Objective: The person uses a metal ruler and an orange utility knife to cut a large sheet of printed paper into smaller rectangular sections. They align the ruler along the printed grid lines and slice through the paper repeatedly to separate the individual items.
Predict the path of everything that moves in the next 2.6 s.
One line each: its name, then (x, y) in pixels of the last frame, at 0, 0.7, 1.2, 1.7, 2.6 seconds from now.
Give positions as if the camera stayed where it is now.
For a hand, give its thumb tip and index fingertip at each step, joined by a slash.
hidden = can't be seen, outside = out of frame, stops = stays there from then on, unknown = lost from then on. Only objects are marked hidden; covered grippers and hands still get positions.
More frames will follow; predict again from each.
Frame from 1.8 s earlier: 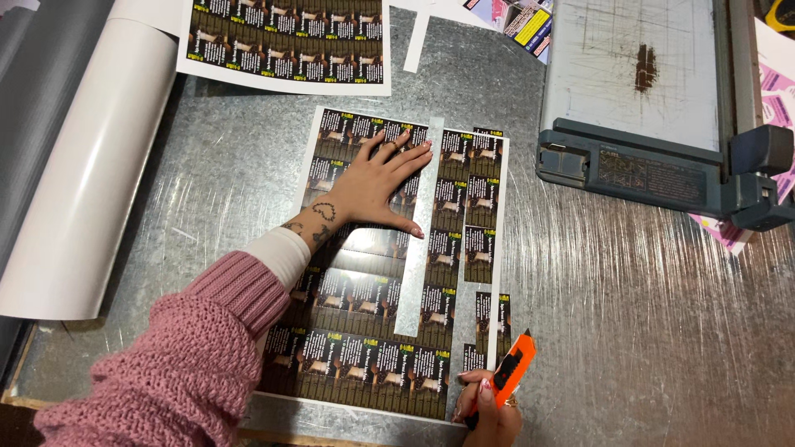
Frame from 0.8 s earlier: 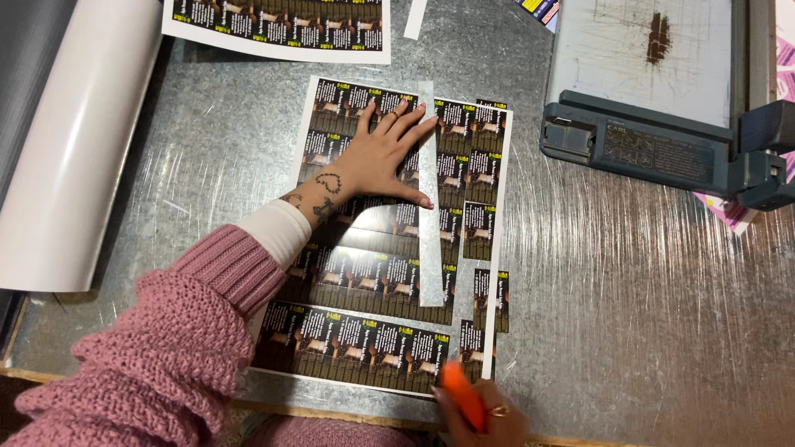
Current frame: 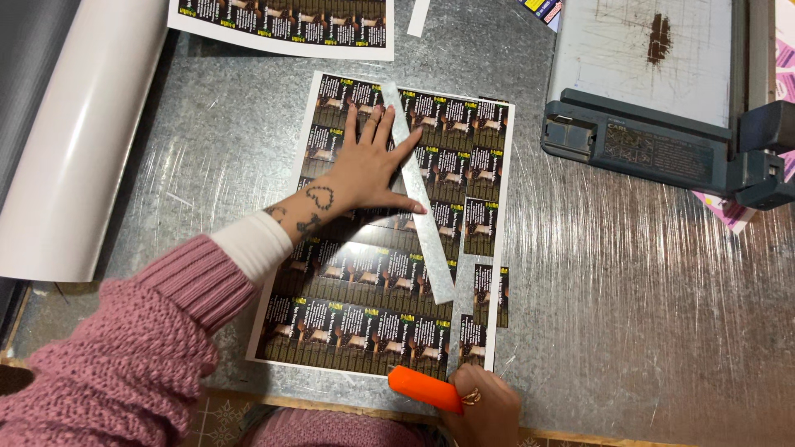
metal ruler: (417, 194) (391, 236) (393, 248) (382, 255) (431, 232)
orange utility knife: (430, 390) (439, 391) (444, 374) (450, 372) (427, 374)
left hand: (427, 214)/(422, 127) (400, 257)/(395, 160) (405, 271)/(396, 172) (404, 279)/(379, 188) (434, 222)/(438, 157)
right hand: (451, 386)/(459, 394) (446, 384)/(461, 394) (422, 382)/(464, 390) (423, 382)/(468, 392) (426, 359)/(455, 370)

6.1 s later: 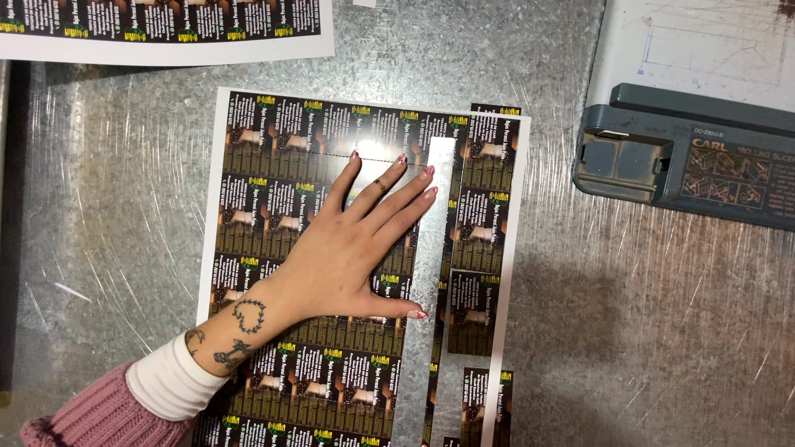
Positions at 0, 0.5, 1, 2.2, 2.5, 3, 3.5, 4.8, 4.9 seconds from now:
metal ruler: (425, 298) (428, 298) (424, 303) (425, 318) (424, 317) (426, 318) (425, 319) (431, 290) (431, 290)
orange utility knife: hidden hidden hidden outside outside outside outside (486, 219) (486, 213)
left hand: (426, 317)/(436, 194) (427, 313)/(439, 192) (424, 329)/(440, 192) (408, 342)/(443, 180) (409, 340)/(443, 178) (407, 342)/(441, 177) (412, 342)/(441, 177) stops

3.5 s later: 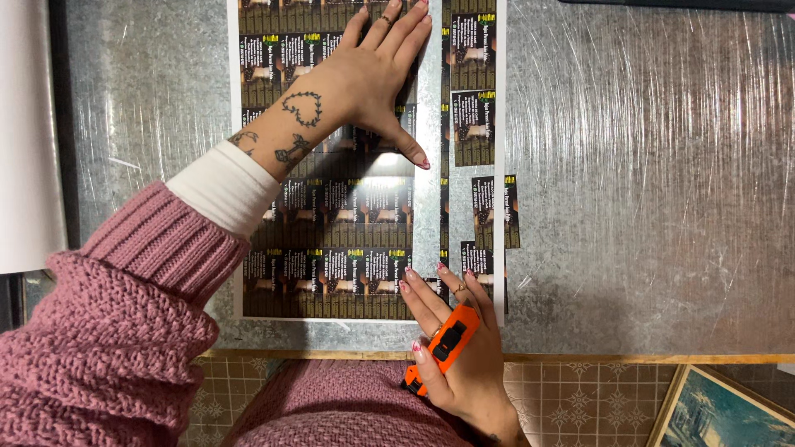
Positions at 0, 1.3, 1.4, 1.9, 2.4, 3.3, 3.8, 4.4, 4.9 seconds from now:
orange utility knife: (445, 348) (472, 34) (473, 33) (470, 26) (467, 26) (461, 36) (462, 43) (460, 48) (476, 30)
right hand: (418, 344)/(401, 285) (478, 55)/(477, 12) (481, 52)/(478, 11) (475, 48)/(471, 8) (474, 45)/(469, 2) (461, 52)/(457, 13) (463, 65)/(459, 27) (462, 67)/(456, 29) (478, 59)/(477, 12)

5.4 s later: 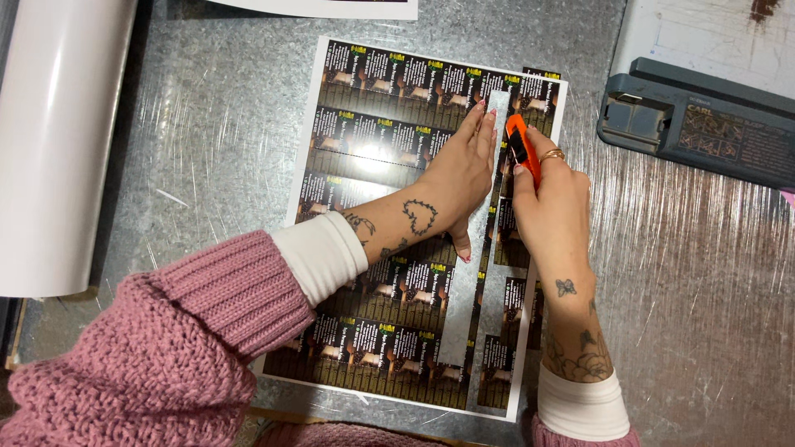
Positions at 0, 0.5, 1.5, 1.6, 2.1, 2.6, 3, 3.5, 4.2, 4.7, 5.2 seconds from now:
orange utility knife: (523, 150) (518, 157) (516, 166) (539, 171) (521, 216) (515, 222) (511, 222) (509, 221) (504, 233) (503, 240) (520, 224)
left hand: (463, 252)/(493, 143) (459, 248)/(489, 147) (454, 267)/(492, 140) (456, 262)/(489, 141) (459, 260)/(494, 135) (455, 270)/(497, 133) (460, 267)/(496, 134) (456, 268)/(495, 135) (463, 260)/(491, 141) (468, 247)/(494, 138) (463, 259)/(495, 139)
right hand: (521, 172)/(525, 133) (520, 175)/(521, 140) (521, 193)/(517, 142) (536, 201)/(539, 146) (524, 239)/(529, 194) (519, 244)/(523, 201) (515, 245)/(520, 202) (515, 243)/(515, 199) (509, 257)/(509, 212) (507, 266)/(507, 222) (525, 249)/(529, 206)

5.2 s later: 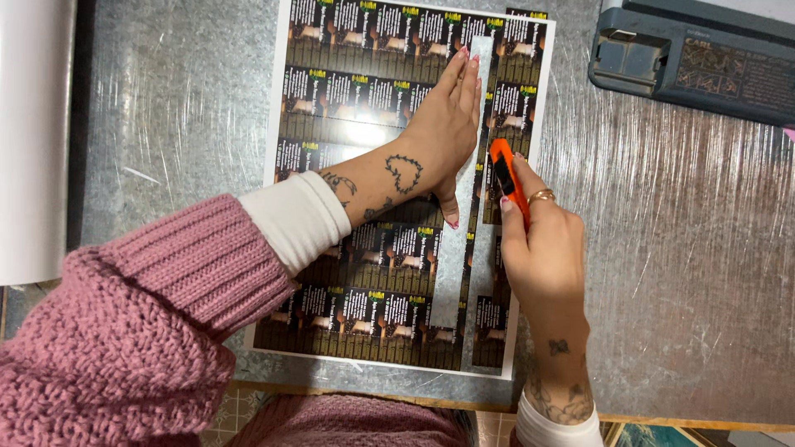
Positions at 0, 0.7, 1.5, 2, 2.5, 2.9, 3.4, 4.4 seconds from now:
orange utility knife: (508, 179) (497, 176) (492, 197) (493, 250) (484, 249) (475, 255) (475, 270) (479, 249)
left hand: (453, 223)/(481, 93) (452, 233)/(482, 92) (452, 229)/(482, 92) (447, 222)/(476, 91) (448, 221)/(477, 89) (451, 206)/(473, 100) (448, 222)/(475, 94) (451, 209)/(478, 88)
right hand: (514, 204)/(517, 160) (503, 200)/(505, 152) (498, 222)/(497, 178) (495, 279)/(498, 231) (488, 279)/(487, 227) (485, 293)/(485, 235) (479, 306)/(485, 254) (482, 282)/(487, 230)

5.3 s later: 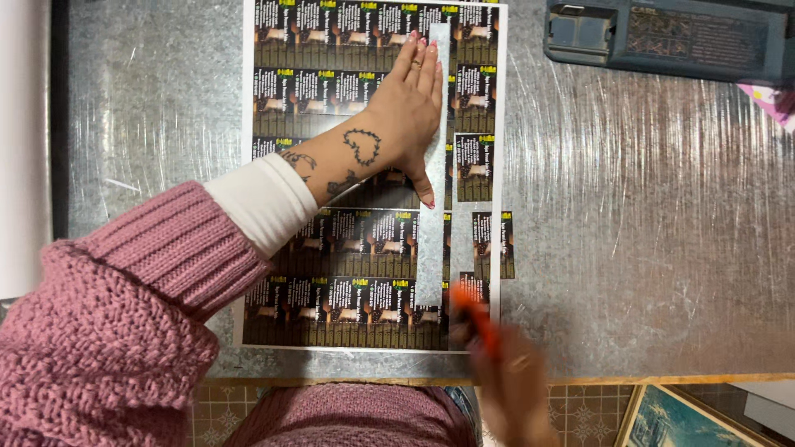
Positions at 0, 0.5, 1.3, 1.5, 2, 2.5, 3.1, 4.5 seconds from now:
metal ruler: (436, 164) (423, 174) (399, 168) (385, 164) (361, 163) stops
orange utility knife: (477, 318) (416, 386) (424, 380) (425, 380) (467, 362) (530, 330) (498, 244) (500, 171)
left hand: (430, 214)/(446, 66) (420, 218)/(449, 83) (393, 207)/(404, 65) (379, 201)/(395, 61) (382, 218)/(398, 108) (427, 256)/(454, 197) (412, 254)/(429, 209) (421, 178)/(419, 120)
right hand: (473, 336)/(465, 323) (432, 394)/(413, 363) (438, 388)/(410, 359) (437, 389)/(415, 357) (469, 376)/(457, 339) (528, 345)/(526, 330) (505, 255)/(499, 237) (508, 173)/(503, 158)

